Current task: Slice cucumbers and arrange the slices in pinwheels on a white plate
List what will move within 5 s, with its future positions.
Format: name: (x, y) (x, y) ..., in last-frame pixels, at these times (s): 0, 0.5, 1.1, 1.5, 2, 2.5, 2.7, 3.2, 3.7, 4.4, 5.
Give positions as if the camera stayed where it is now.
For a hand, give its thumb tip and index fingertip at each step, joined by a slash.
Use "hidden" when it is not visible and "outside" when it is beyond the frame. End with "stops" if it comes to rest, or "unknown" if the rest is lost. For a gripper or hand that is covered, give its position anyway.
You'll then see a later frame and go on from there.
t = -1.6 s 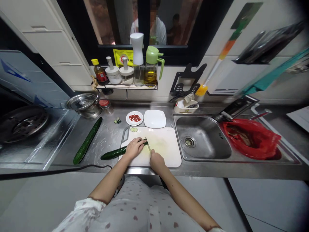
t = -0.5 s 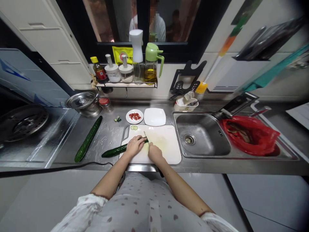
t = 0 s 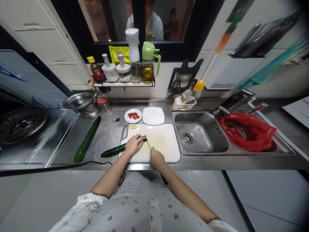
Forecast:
kitchen knife with black handle: (149, 145) (150, 147) (155, 146) (155, 146) (157, 148) (159, 145) (159, 144) (162, 143) (164, 139) (151, 139) (148, 137)
thin cucumber slice: hidden hidden hidden (154, 142) (152, 142) (140, 129) (137, 127) stops
left hand: (143, 141)/(146, 137) (142, 141)/(145, 137) (143, 141)/(145, 136) (145, 135)/(146, 133) (152, 143)/(153, 140) (138, 129)/(139, 128) (135, 128)/(135, 126) (136, 128)/(134, 126) (136, 130)/(136, 128) (144, 140)/(145, 138) (144, 140)/(146, 138)
right hand: (154, 156)/(152, 152) (156, 159)/(153, 155) (162, 156)/(159, 153) (164, 153)/(159, 146) (163, 152)/(158, 146) (168, 152)/(164, 146) (168, 152)/(165, 146) (170, 152)/(166, 146) (166, 146)/(165, 147) (154, 145)/(154, 144) (151, 145)/(151, 143)

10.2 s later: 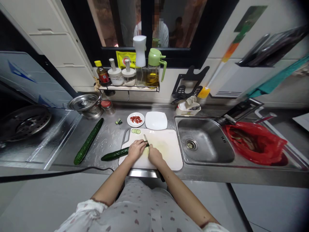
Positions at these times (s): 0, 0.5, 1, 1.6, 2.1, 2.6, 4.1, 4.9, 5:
kitchen knife with black handle: (147, 142) (147, 142) (147, 142) (147, 143) (147, 144) (151, 151) (160, 154) (159, 152) (159, 152)
thin cucumber slice: hidden hidden hidden hidden hidden hidden (154, 150) (142, 134) (140, 132)
left hand: (145, 145)/(147, 143) (145, 145)/(147, 143) (145, 145)/(147, 143) (145, 145)/(147, 143) (145, 145)/(147, 143) (145, 145)/(146, 143) (152, 148)/(154, 147) unknown
right hand: (152, 153)/(149, 148) (152, 153)/(150, 148) (152, 154)/(150, 149) (151, 154)/(149, 149) (153, 156)/(150, 150) (155, 160)/(153, 155) (166, 161)/(159, 153) (169, 160)/(164, 152) (169, 160)/(164, 153)

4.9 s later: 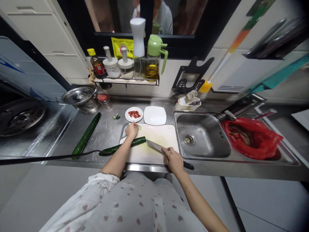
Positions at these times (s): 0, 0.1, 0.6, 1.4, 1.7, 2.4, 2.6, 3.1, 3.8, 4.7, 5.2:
kitchen knife with black handle: (157, 147) (157, 147) (157, 146) (161, 141) (157, 141) (149, 138) (148, 138) (148, 138) (148, 143) stops
right hand: (167, 155)/(162, 148) (167, 155)/(162, 148) (167, 154)/(163, 147) (167, 150)/(166, 147) (163, 149)/(161, 148) (152, 146)/(152, 144) (151, 146)/(151, 145) (151, 147)/(150, 145) (154, 153)/(151, 151) stops

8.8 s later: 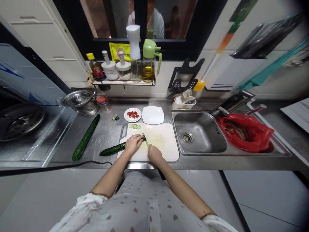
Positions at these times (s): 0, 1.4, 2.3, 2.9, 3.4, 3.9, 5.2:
kitchen knife with black handle: (146, 142) (149, 145) (153, 147) (156, 148) (156, 146) (156, 144) (156, 143)
thin cucumber slice: hidden hidden (149, 143) (150, 143) (140, 130) (140, 127) (141, 127)
left hand: (143, 139)/(144, 137) (143, 139)/(144, 137) (149, 141)/(148, 138) (150, 142)/(150, 141) (138, 130)/(139, 128) (138, 126)/(139, 124) (138, 128)/(141, 127)
right hand: (151, 151)/(149, 149) (154, 152)/(152, 151) (162, 151)/(157, 145) (163, 152)/(158, 146) (167, 154)/(162, 146) (167, 153)/(162, 145) (165, 151)/(162, 145)

